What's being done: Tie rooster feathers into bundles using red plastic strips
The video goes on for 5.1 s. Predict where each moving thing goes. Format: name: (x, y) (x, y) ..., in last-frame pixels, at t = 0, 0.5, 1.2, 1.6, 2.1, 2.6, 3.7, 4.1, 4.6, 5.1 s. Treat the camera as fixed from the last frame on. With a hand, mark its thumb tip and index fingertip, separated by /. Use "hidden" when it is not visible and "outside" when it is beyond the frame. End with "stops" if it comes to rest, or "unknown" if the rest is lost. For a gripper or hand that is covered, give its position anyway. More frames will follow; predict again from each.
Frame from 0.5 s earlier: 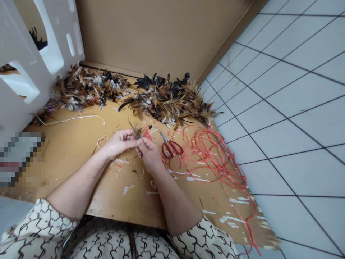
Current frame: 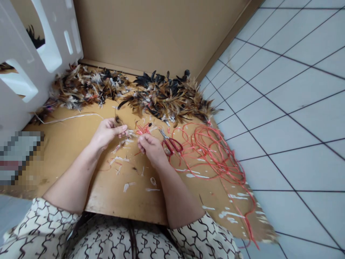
small bundle of brown rooster feathers: (118, 121) (130, 131) (138, 130) (135, 130) (135, 130) (148, 127) stops
loose brown feather tuft: hidden hidden hidden hidden (75, 87) (136, 113) hidden hidden hidden hidden
left hand: (134, 128)/(126, 131) (143, 139)/(137, 136) (93, 106)/(89, 107) (78, 109)/(68, 108) (79, 100)/(79, 97) (134, 124)/(130, 125) (151, 137)/(140, 137) (144, 138)/(141, 141) (145, 139)/(140, 141) (141, 140)/(139, 143)
right hand: (138, 137)/(139, 142) (131, 142)/(130, 144) (137, 138)/(134, 145) (136, 140)/(134, 147) (134, 140)/(132, 146) (143, 132)/(140, 138) (143, 134)/(141, 143) stops

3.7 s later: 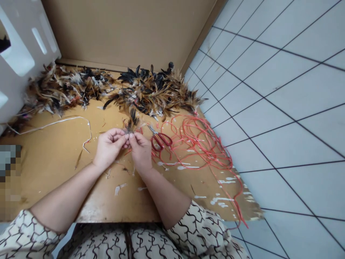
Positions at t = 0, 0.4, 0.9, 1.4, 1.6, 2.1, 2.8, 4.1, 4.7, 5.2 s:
small bundle of brown rooster feathers: (131, 124) (132, 124) (132, 124) (131, 125) (130, 125) (120, 128) (107, 131) (108, 132) (122, 134) (121, 140)
left hand: (135, 135)/(126, 136) (129, 136)/(127, 140) (130, 138)/(126, 140) (127, 139)/(125, 142) (127, 139)/(126, 143) (128, 141)/(123, 140) (124, 134)/(117, 137) (126, 134)/(119, 138) (119, 132)/(121, 121) (124, 140)/(128, 141)
right hand: (128, 132)/(127, 141) (128, 134)/(125, 142) (128, 133)/(129, 143) (127, 134)/(127, 142) (127, 134)/(126, 142) (120, 136)/(123, 143) (127, 128)/(122, 131) (122, 136)/(119, 142) (128, 137)/(129, 143) (124, 137)/(126, 146)

